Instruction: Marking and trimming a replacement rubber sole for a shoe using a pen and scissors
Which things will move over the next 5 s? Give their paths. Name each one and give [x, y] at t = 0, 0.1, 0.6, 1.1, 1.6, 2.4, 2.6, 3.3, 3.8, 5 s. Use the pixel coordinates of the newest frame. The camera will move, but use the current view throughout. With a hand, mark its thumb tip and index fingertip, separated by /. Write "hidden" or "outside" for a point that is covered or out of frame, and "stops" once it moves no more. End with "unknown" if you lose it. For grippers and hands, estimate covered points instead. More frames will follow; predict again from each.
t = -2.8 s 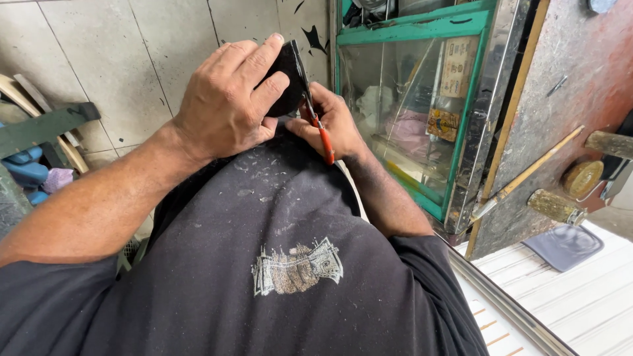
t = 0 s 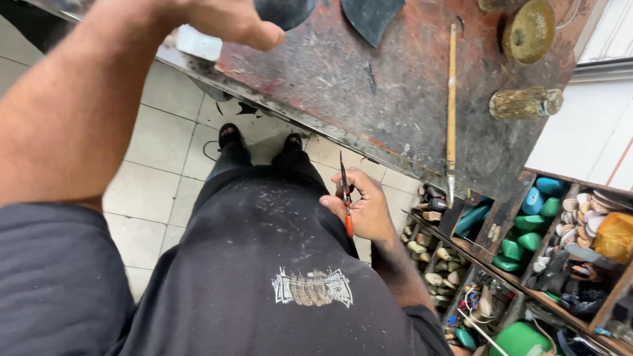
red-handled scissors: [346, 196] [337, 196] [320, 182] [299, 242] [278, 302] outside [243, 354] [254, 314] [278, 314] [293, 296]
black rubber heel sole: [285, 10] [240, 34] [205, 241] [241, 326] outside outside outside outside outside outside
left hand: [279, 37]/[242, 22] [239, 57]/[232, 69] [190, 223]/[231, 138] [226, 292]/[241, 238] outside/[207, 314] outside/[213, 330] outside/[220, 330] [270, 315]/[219, 321] [226, 323]/[178, 340] [244, 332]/[200, 349]
right hand: [324, 199]/[334, 183] [315, 197]/[325, 182] [295, 203]/[304, 175] [286, 259]/[283, 241] [266, 315]/[259, 300] outside/[230, 347] outside/[234, 347] [269, 321]/[247, 312] [280, 334]/[266, 306] [283, 310]/[287, 303]

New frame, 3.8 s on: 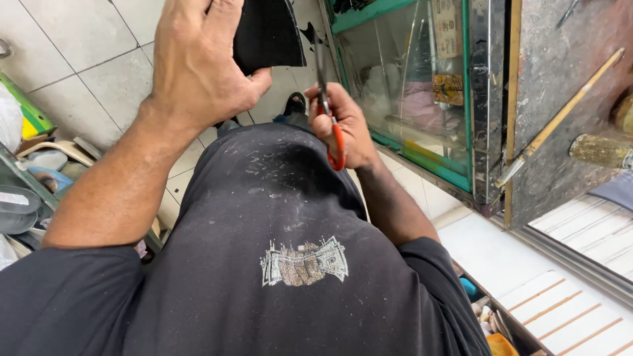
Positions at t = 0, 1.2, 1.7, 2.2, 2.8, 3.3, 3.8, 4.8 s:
red-handled scissors: [325, 107] [323, 128] [317, 132] [319, 136] [316, 136] [318, 139] [321, 142] [318, 138]
black rubber heel sole: [267, 32] [279, 60] [278, 71] [284, 86] [282, 88] [287, 98] [290, 103] [286, 107]
left hand: [264, 60]/outside [272, 90]/[261, 13] [275, 97]/[267, 25] [271, 103]/[273, 44] [270, 105]/[269, 48] [273, 112]/[284, 59] [271, 118]/[287, 66] [267, 119]/[287, 72]
right hand: [319, 120]/[308, 97] [297, 135]/[311, 129] [298, 147]/[300, 129] [296, 140]/[305, 135] [292, 155]/[299, 137] [293, 153]/[300, 138] [306, 144]/[309, 142] [298, 149]/[313, 141]

